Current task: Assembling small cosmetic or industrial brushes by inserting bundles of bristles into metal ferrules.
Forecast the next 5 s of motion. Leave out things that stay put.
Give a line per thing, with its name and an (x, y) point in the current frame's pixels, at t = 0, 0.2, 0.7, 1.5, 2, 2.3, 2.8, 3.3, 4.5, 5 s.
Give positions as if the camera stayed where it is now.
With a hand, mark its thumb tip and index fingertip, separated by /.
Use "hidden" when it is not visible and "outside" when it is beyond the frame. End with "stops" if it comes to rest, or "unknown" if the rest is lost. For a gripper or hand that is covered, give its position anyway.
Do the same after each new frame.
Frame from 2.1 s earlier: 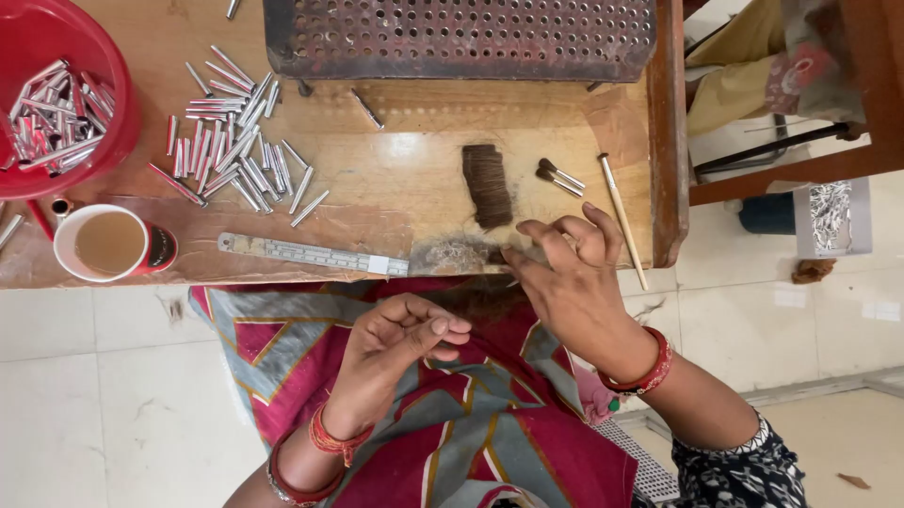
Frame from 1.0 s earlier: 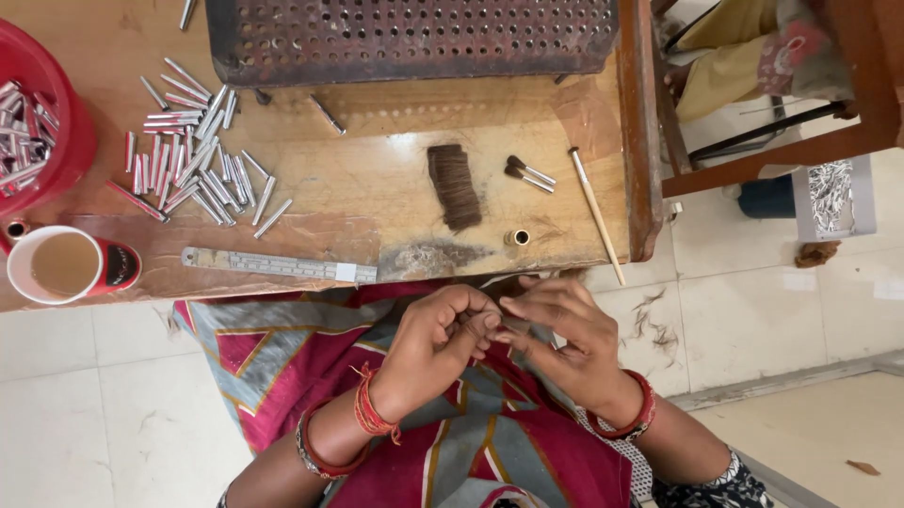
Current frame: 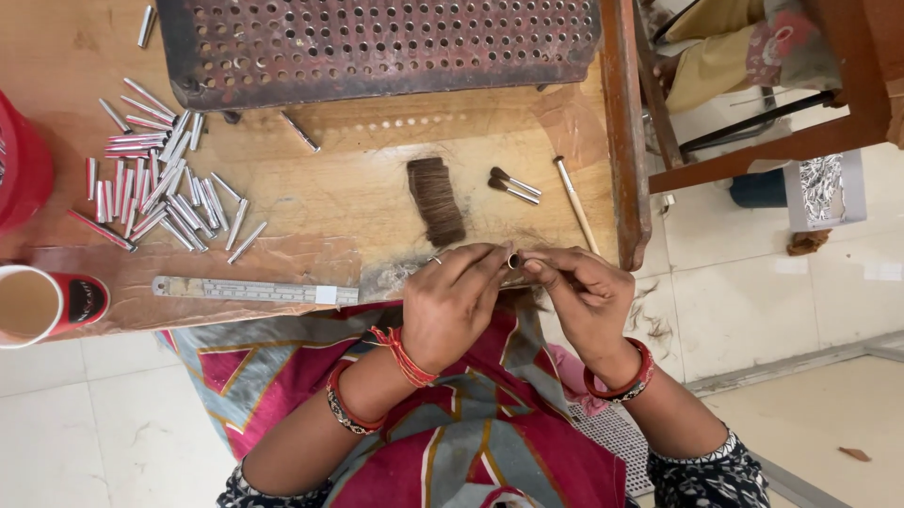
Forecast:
small tuft of brown bristles: (520, 260) (514, 262) (506, 267) (502, 266) (502, 263) (503, 273) (503, 290) (488, 312) (505, 328) (507, 326)
left hand: (499, 273)/(504, 249) (491, 277)/(503, 251) (493, 279)/(493, 235) (506, 291)/(486, 249) (495, 276)/(489, 256) (492, 279)/(488, 258) (496, 309)/(495, 292) (481, 314)/(490, 320) (302, 279)/(296, 273) (296, 249)/(277, 245)
right hand: (534, 265)/(531, 253) (527, 271)/(524, 254) (513, 297)/(517, 257) (511, 287)/(510, 253) (512, 292)/(506, 248) (506, 274)/(504, 247) (522, 287)/(518, 280) (505, 319)/(500, 306) (518, 331)/(511, 314) unknown

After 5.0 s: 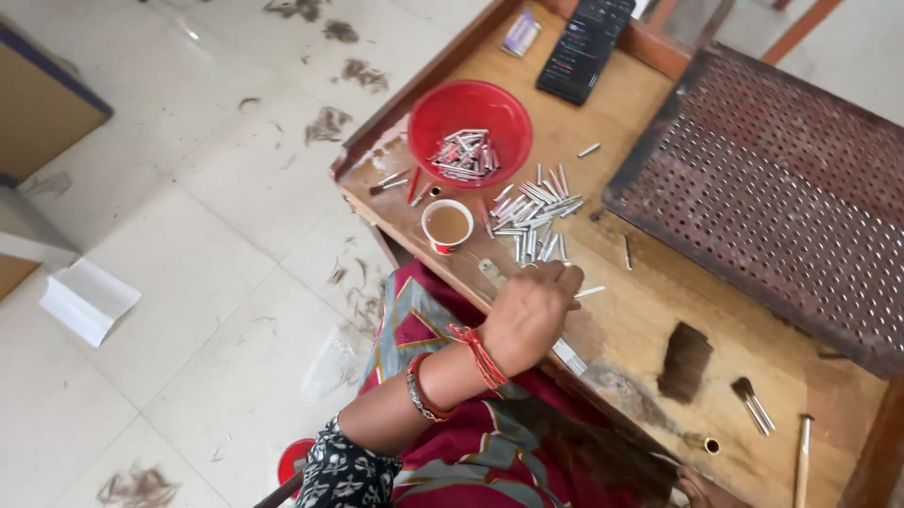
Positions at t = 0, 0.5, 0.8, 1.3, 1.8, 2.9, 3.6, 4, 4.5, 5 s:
wooden-handled pushing tool: (802, 463) (802, 463) (802, 463) (802, 463) (802, 463) (802, 463) (802, 463) (805, 465) (711, 505) outside
silver metal ferrule: hidden hidden (674, 471) (678, 469) (671, 450) (672, 456) (679, 455) (659, 415) (653, 394) (665, 423)
small tuft of brown bristles: (676, 476) (683, 477) (688, 477) (687, 472) (686, 455) (687, 460) hidden hidden hidden hidden
left hand: (569, 299)/(562, 287) (619, 391)/(653, 374) (655, 450)/(660, 440) (659, 447)/(660, 446) (645, 435)/(646, 427) (648, 445)/(651, 436) (652, 444)/(656, 435) (653, 425)/(660, 415) (649, 403)/(652, 387) (654, 429)/(659, 416)

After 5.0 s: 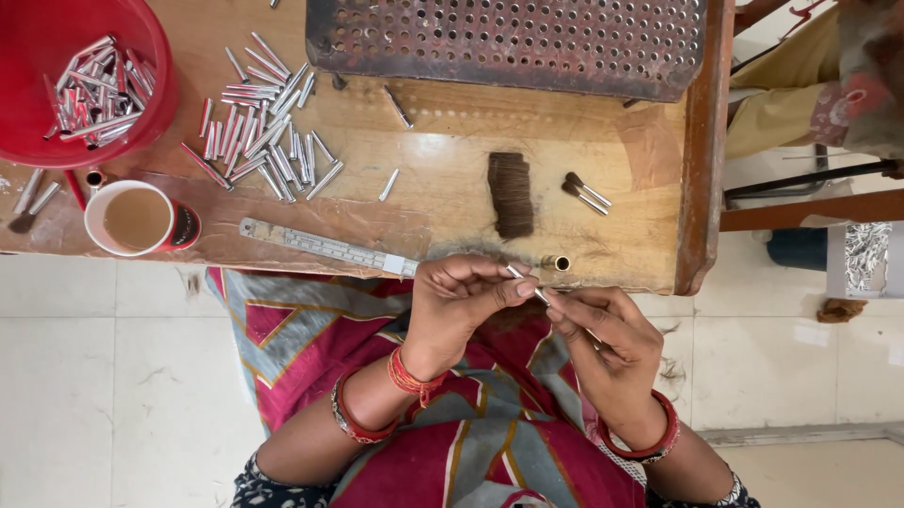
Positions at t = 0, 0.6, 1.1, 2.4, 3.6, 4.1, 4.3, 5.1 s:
wooden-handled pushing tool: (586, 333) (671, 232) stops
silver metal ferrule: (521, 279) (527, 280) (526, 297) (473, 289) (623, 178) stops
small tuft of brown bristles: hidden (533, 272) (533, 292) (451, 282) (602, 162) stops
left hand: (518, 287)/(516, 272) (521, 294)/(518, 279) (530, 310)/(526, 296) (389, 290)/(376, 265) (522, 219)/(529, 168) (527, 236)/(535, 198) (527, 236)/(537, 183) (527, 243)/(546, 177)
right hand: (555, 315)/(553, 292) (588, 274)/(588, 256) (544, 293)/(542, 285) (484, 301)/(475, 283) (578, 271)/(588, 232) (572, 275)/(546, 253) (564, 281)/(546, 258) (553, 274)/(543, 261)

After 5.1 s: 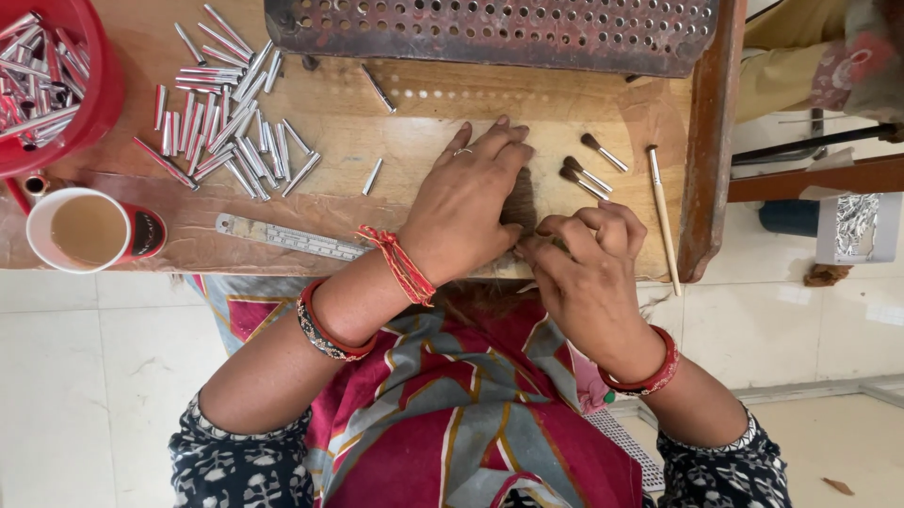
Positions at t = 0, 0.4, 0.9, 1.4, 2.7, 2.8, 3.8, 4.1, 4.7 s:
small brass shaping cup: (554, 241) (554, 241) (554, 241) (554, 241) (565, 242) (565, 246) (568, 255) (568, 259) (558, 249)
small tuft of brown bristles: hidden hidden (508, 260) (498, 284) (578, 246) (574, 247) (570, 252) (571, 257) (561, 248)
left hand: (507, 226)/(525, 154) (507, 227)/(523, 155) (510, 229)/(510, 171) (487, 292)/(483, 262) (562, 259)/(557, 225) (556, 256)/(562, 232) (548, 267)/(555, 214) (544, 271)/(553, 213) (562, 271)/(546, 231)
right hand: (535, 257)/(523, 245) (530, 256)/(523, 248) (526, 271)/(517, 249) (524, 293)/(519, 276) (594, 257)/(593, 243) (592, 256)/(591, 242) (563, 280)/(587, 233) (560, 277)/(584, 232) (560, 267)/(562, 236)

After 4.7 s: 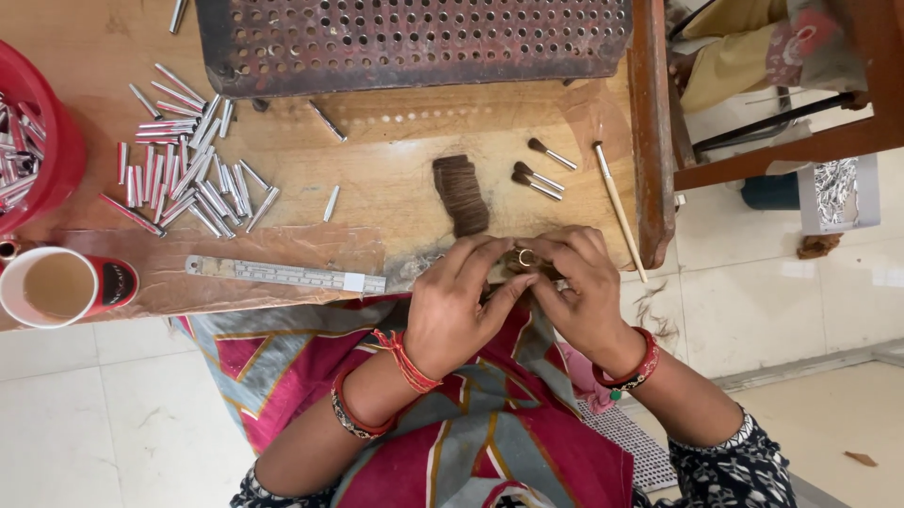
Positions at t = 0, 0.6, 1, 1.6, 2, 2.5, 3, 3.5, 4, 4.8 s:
silver metal ferrule: (331, 203) (331, 203) (331, 203) (331, 203) (331, 203) (331, 203) (331, 203) (431, 254) (500, 314) (495, 304)
small tuft of brown bristles: (525, 257) (523, 251) (521, 266) (519, 289) (518, 284) (509, 314) (515, 308) (508, 302) (508, 315) (501, 302)
left hand: (526, 279)/(506, 242) (509, 265)/(505, 245) (508, 269)/(504, 249) (505, 302)/(520, 298) (505, 305)/(510, 303) (509, 319)/(503, 321) (447, 292)/(449, 289) (416, 264)/(421, 233) (478, 301)/(480, 291) (478, 297)/(477, 286)
right hand: (531, 275)/(527, 245) (528, 277)/(526, 236) (521, 260)/(519, 238) (539, 298)/(535, 291) (549, 302)/(544, 291) (529, 333)/(520, 300) (528, 323)/(518, 310) (526, 317)/(516, 302) (526, 327)/(525, 312) (515, 316)/(509, 293)

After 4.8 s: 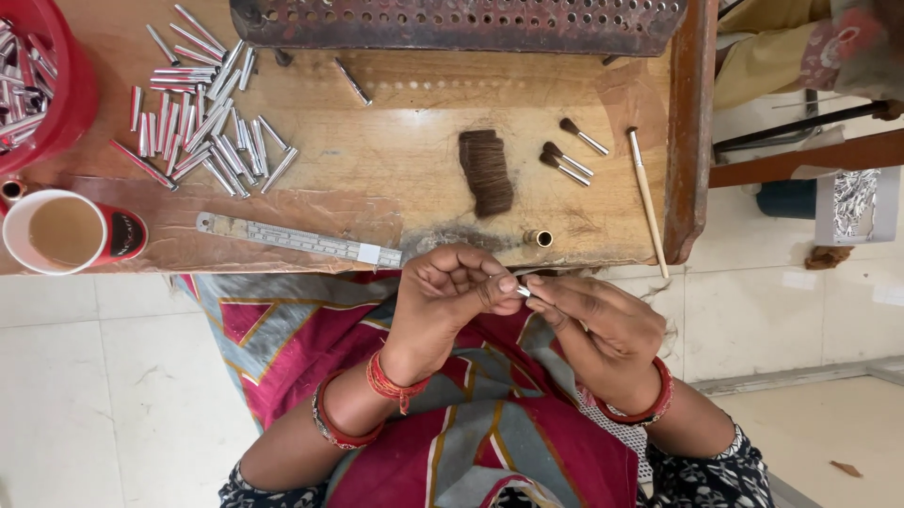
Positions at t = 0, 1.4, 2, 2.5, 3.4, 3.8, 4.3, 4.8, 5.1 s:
wooden-handled pushing tool: (648, 202) (648, 202) (648, 202) (643, 187) (578, 312) (647, 187) stops
silver metal ferrule: (520, 291) (525, 291) (525, 287) (485, 245) (502, 256) (505, 245) (510, 271) (518, 278) (516, 279)
small tuft of brown bristles: (528, 289) (545, 296) hidden hidden hidden (507, 234) (514, 264) (524, 271) (522, 274)
left hand: (502, 282)/(501, 271) (506, 289)/(506, 276) (506, 287)/(505, 273) (480, 253)/(481, 239) (495, 263)/(491, 250) (499, 260)/(498, 238) (514, 286)/(510, 268) (519, 293)/(518, 275) (516, 292)/(517, 277)
right hand: (541, 304)/(539, 280) (546, 315)/(554, 278) (535, 303)/(548, 272) (630, 192)/(660, 151) (554, 292)/(538, 266) (646, 210)/(648, 173) (523, 277)/(524, 261) (538, 270)/(536, 264) (536, 272)/(535, 265)

